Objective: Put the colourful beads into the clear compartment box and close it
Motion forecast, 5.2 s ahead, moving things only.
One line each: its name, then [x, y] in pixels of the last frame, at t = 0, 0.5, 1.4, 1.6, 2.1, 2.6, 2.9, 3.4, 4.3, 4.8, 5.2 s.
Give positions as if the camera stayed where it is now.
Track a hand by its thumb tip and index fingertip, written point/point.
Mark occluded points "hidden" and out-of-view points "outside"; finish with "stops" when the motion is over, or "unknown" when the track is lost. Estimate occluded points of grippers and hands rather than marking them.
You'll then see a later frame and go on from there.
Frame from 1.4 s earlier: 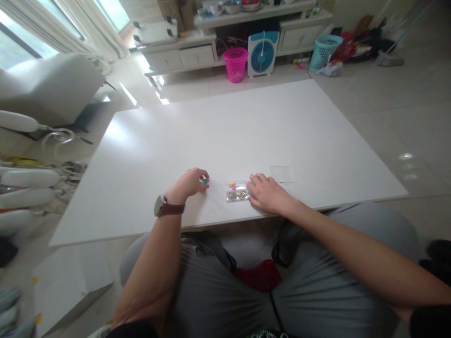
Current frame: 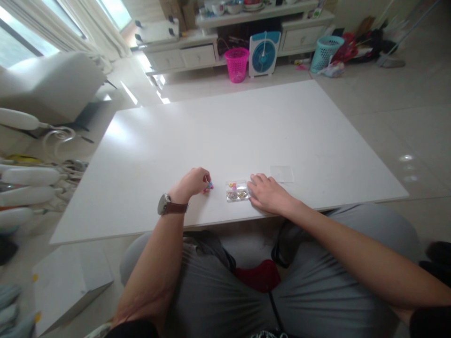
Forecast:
blue bead: [209, 185] [209, 185] [209, 185] [209, 185] [210, 185] [210, 185] [210, 185] [210, 185] [228, 185] [230, 186] [231, 188]
left hand: [208, 186]/[210, 186] [207, 186]/[208, 188] [207, 186]/[209, 187] [207, 186]/[209, 187] [208, 186]/[210, 187] [207, 186]/[209, 187] [208, 186]/[210, 186] [207, 186]/[210, 185] [228, 184]/[229, 188] stops

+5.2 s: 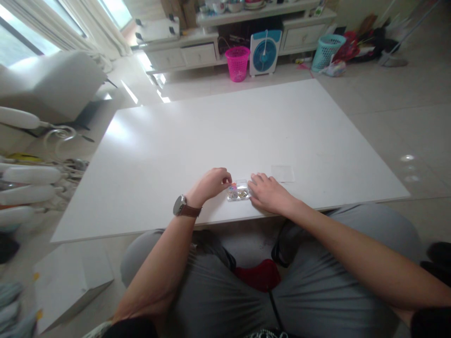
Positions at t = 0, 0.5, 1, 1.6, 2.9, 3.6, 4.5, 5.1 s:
purple bead: [213, 187] [213, 187] [214, 187] [230, 188] [230, 188] [230, 188] hidden hidden
green bead: hidden hidden hidden hidden [210, 187] [209, 186] [208, 184] [227, 188]
left hand: [230, 184]/[231, 185] [208, 182]/[210, 183] [210, 188]/[213, 190] [229, 186]/[230, 189] [208, 182]/[210, 183] [204, 187]/[211, 185] [204, 184]/[212, 179] [228, 188]/[234, 183]

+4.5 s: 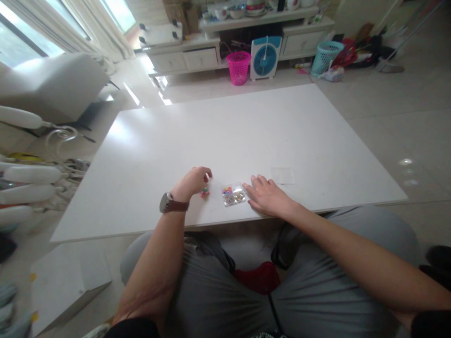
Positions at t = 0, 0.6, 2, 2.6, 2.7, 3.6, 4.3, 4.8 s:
green bead: [207, 185] [226, 189] [226, 191] [226, 191] [226, 191] [226, 191] hidden hidden
teal bead: hidden hidden [205, 191] [206, 191] [206, 192] [211, 187] [226, 182] [237, 186]
left hand: [203, 185]/[211, 180] [227, 189]/[234, 184] [202, 184]/[206, 183] [204, 193]/[205, 192] [204, 193]/[205, 191] [207, 188]/[213, 186] [226, 182]/[226, 183] [235, 188]/[237, 190]

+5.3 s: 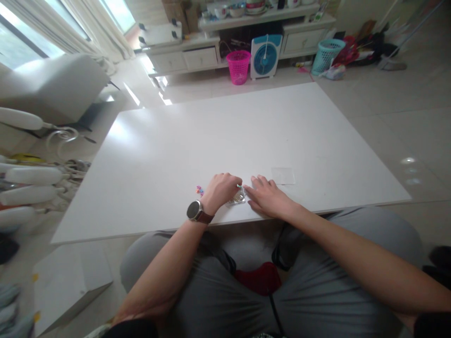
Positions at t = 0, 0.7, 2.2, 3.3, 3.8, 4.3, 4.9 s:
left hand: [236, 187]/[238, 188] [235, 186]/[234, 185] [233, 187]/[234, 188] [237, 191]/[236, 193] [237, 190]/[233, 191] [237, 190]/[235, 188] [232, 184]/[231, 182]

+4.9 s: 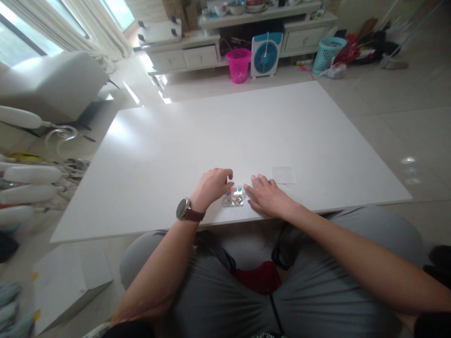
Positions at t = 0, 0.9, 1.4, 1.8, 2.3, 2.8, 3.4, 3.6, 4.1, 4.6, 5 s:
pink bead: hidden [199, 187] [200, 187] [208, 182] [233, 186] [235, 188] [238, 190] stops
left hand: [232, 183]/[231, 181] [192, 186]/[201, 183] [197, 187]/[204, 188] [204, 182]/[208, 184] [231, 187]/[232, 188] [235, 189]/[236, 191] [235, 191]/[237, 195] [236, 191]/[237, 195] [236, 190]/[240, 192] [236, 189]/[240, 190] [207, 182]/[208, 183]

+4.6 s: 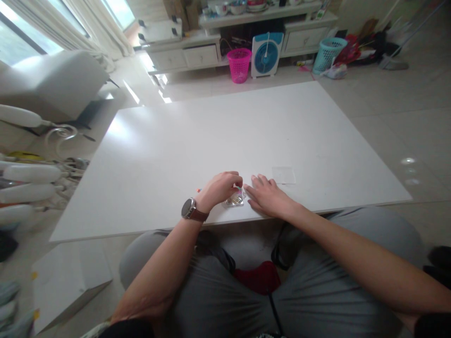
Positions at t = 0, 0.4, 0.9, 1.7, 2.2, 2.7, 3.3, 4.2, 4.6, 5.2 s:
red bead: [199, 191] [199, 191] [200, 190] [232, 187] [234, 189] stops
left hand: [236, 189]/[240, 190] [207, 182]/[208, 182] [198, 192]/[200, 189] [233, 186]/[234, 188] [234, 190]/[235, 193] [237, 191]/[235, 194] [238, 203]/[239, 180] [231, 206]/[236, 186] [232, 206]/[236, 186] [224, 186]/[226, 171]

